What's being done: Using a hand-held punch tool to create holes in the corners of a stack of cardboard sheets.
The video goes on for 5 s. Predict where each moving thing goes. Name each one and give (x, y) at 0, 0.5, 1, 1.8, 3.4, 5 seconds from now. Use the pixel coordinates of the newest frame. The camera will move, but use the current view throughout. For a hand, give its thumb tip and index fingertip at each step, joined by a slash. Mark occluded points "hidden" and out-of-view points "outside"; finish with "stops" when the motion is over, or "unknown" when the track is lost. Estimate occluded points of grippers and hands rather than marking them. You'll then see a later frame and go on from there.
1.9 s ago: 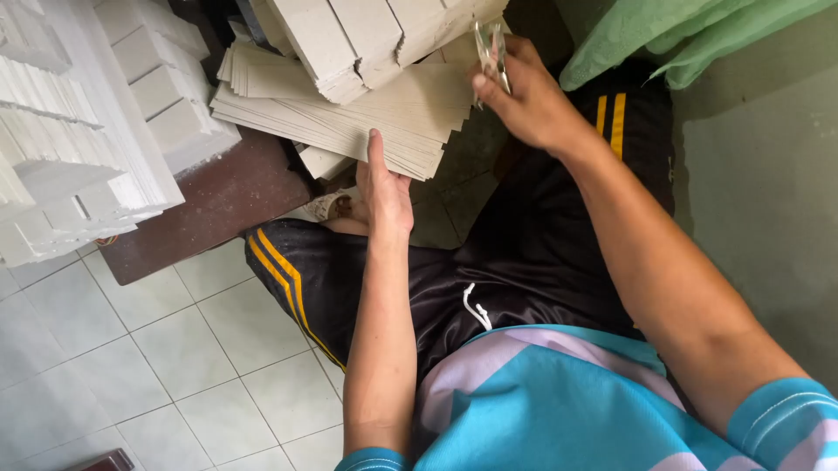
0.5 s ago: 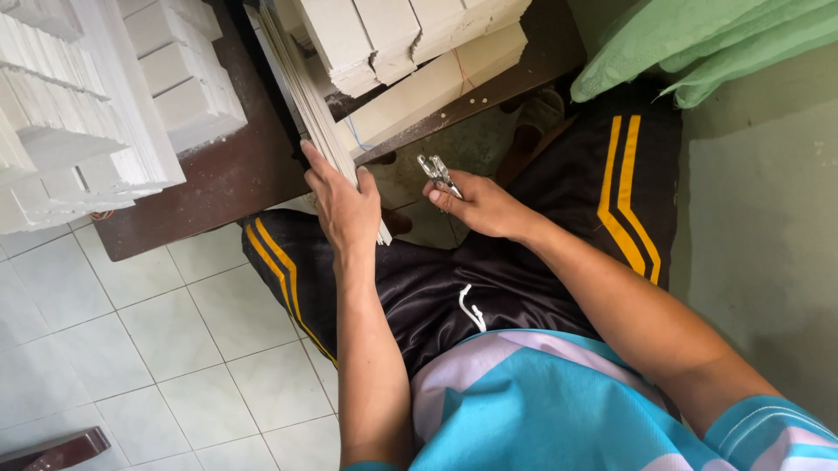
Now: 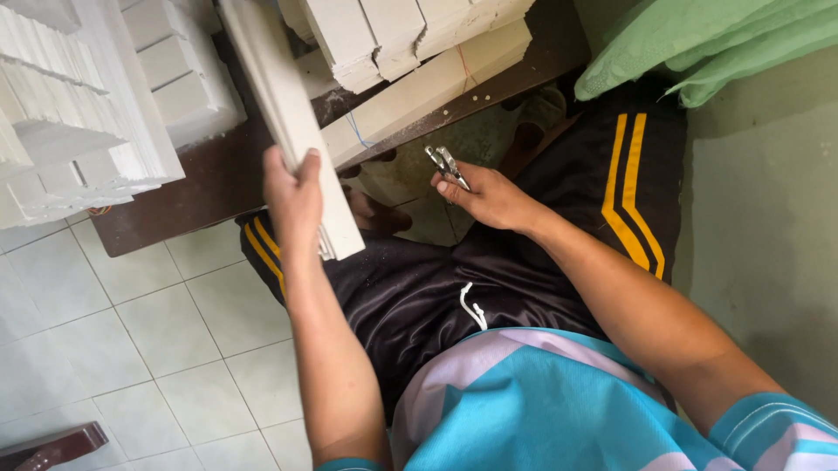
metal hand-held hole punch: (448, 167) (445, 166) (446, 161) (448, 159) (446, 157) (496, 143)
stack of cardboard strips: (291, 120) (127, 160) (151, 154) (215, 66) (255, 52) hidden
left hand: (315, 152)/(296, 148) (219, 158)/(167, 155) (240, 157)/(191, 154) (241, 148)/(212, 130) (276, 138)/(241, 130) unknown
right hand: (434, 179)/(441, 188) (431, 180)/(441, 188) (431, 177)/(444, 185) (435, 173)/(445, 180) (436, 170)/(443, 170) (490, 158)/(498, 168)

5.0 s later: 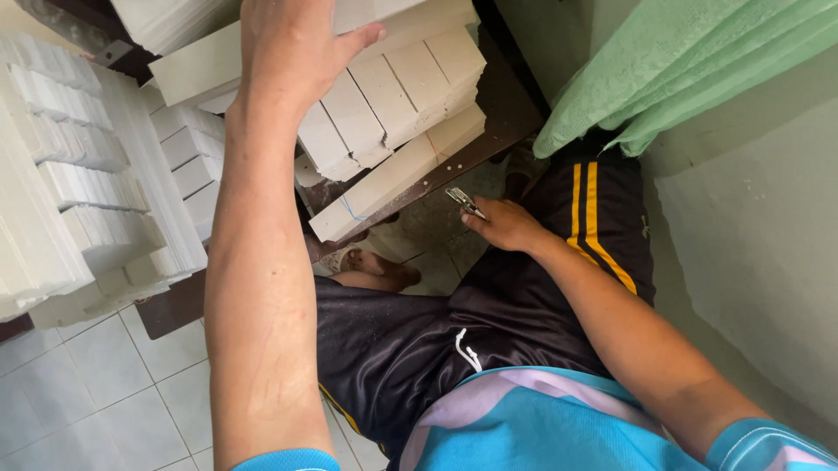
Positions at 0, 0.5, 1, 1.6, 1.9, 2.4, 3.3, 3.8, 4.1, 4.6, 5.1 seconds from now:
metal hand-held hole punch: (466, 203) (467, 203) (467, 203) (398, 278) (407, 260) (412, 253) (420, 241) (433, 234) (459, 259) (456, 243) (457, 243)
stack of cardboard strips: hidden hidden (349, 50) (323, 253) (327, 234) (357, 230) (331, 198) (328, 198) (335, 196) stops
right hand: (462, 217)/(472, 224) (462, 216)/(472, 223) (461, 217)/(468, 221) (394, 314)/(401, 273) (398, 292)/(404, 261) (432, 235)/(431, 227) (399, 258)/(405, 248) (415, 244)/(420, 245) (449, 269)/(451, 276) (448, 258)/(452, 261) (453, 261)/(460, 264)

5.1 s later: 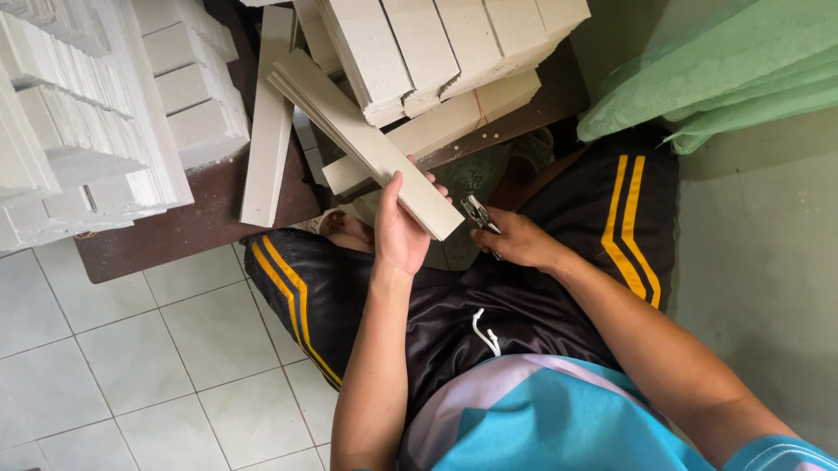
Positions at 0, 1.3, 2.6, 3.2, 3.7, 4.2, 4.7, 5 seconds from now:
metal hand-held hole punch: (481, 218) (466, 220) (486, 220) (464, 220) (472, 206) (482, 220) (463, 219) (464, 217)
left hand: (399, 171)/(414, 162) (416, 176)/(409, 170) (408, 172)/(404, 168) (414, 175)/(407, 175) (421, 175)/(409, 170) (411, 175)/(403, 172) stops
right hand: (474, 236)/(479, 240) (463, 239)/(479, 242) (485, 234)/(496, 240) (460, 236)/(475, 241) (476, 227)/(486, 217) (480, 234)/(491, 242) (462, 238)/(475, 241) (464, 239)/(467, 235)

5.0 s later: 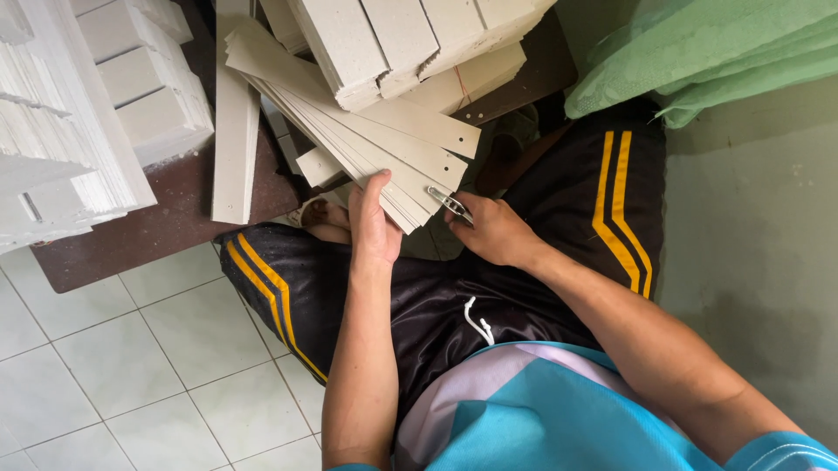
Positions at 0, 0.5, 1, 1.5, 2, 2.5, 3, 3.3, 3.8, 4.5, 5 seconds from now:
left hand: (393, 168)/(382, 165) (398, 160)/(385, 160) (395, 163)/(383, 162) (400, 166)/(387, 162) (379, 158)/(378, 152) (385, 166)/(376, 164) (390, 163)/(379, 160) (393, 165)/(381, 162) (382, 167)/(376, 158) (385, 169)/(371, 163) (390, 168)/(377, 162)
right hand: (450, 227)/(454, 222) (458, 219)/(475, 220) (442, 228)/(454, 235) (451, 223)/(457, 215) (461, 221)/(475, 223) (447, 225)/(462, 234) (444, 232)/(443, 228) (454, 222)/(464, 212) (457, 223)/(473, 227) (441, 224)/(461, 236) (438, 233)/(439, 228)

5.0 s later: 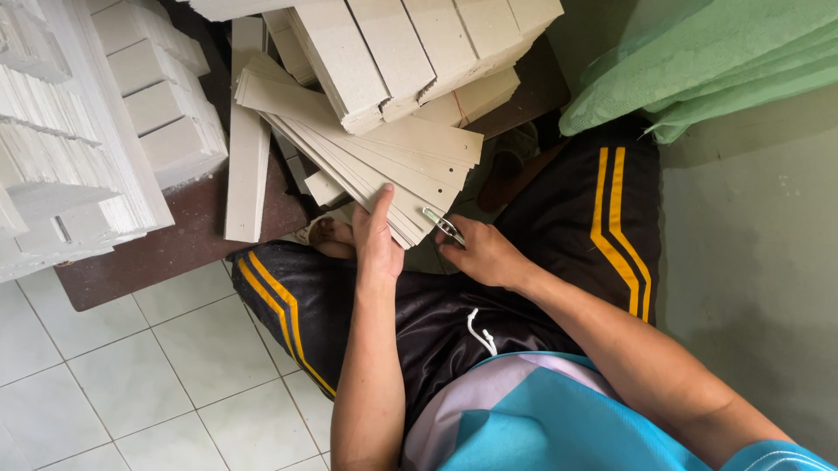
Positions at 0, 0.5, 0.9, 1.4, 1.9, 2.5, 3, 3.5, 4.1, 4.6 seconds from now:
right hand: (441, 248)/(442, 244) (454, 231)/(463, 225) (447, 247)/(463, 253) (432, 254)/(437, 252) (451, 237)/(460, 226) (456, 238)/(474, 248) (439, 245)/(452, 252) (441, 243)/(444, 239) (446, 247)/(457, 246) (432, 248)/(443, 256)

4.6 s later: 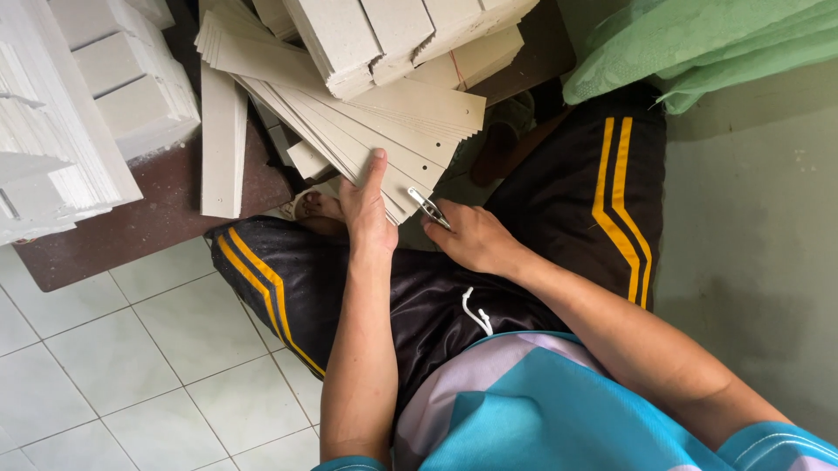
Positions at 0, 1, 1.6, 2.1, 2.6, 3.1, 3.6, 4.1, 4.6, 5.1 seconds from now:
metal hand-held hole punch: (429, 208) (444, 198) (439, 205) (432, 200) (437, 191) (433, 210) (430, 205) (432, 197) (434, 194) (435, 212)
left hand: (383, 154)/(368, 154) (357, 145)/(361, 139) (375, 158)/(364, 156) (379, 165)/(367, 156) (380, 157)/(362, 154) (380, 158)/(363, 157) (375, 158)/(366, 148) (383, 159)/(366, 151) stops
right hand: (426, 225)/(438, 233) (444, 214)/(453, 218) (437, 222)/(452, 232) (430, 224)/(430, 221) (442, 213)/(447, 211) (427, 225)/(442, 234) (423, 228)/(425, 225) (431, 220)/(435, 217) (438, 214)/(445, 211) (426, 226)/(441, 236)

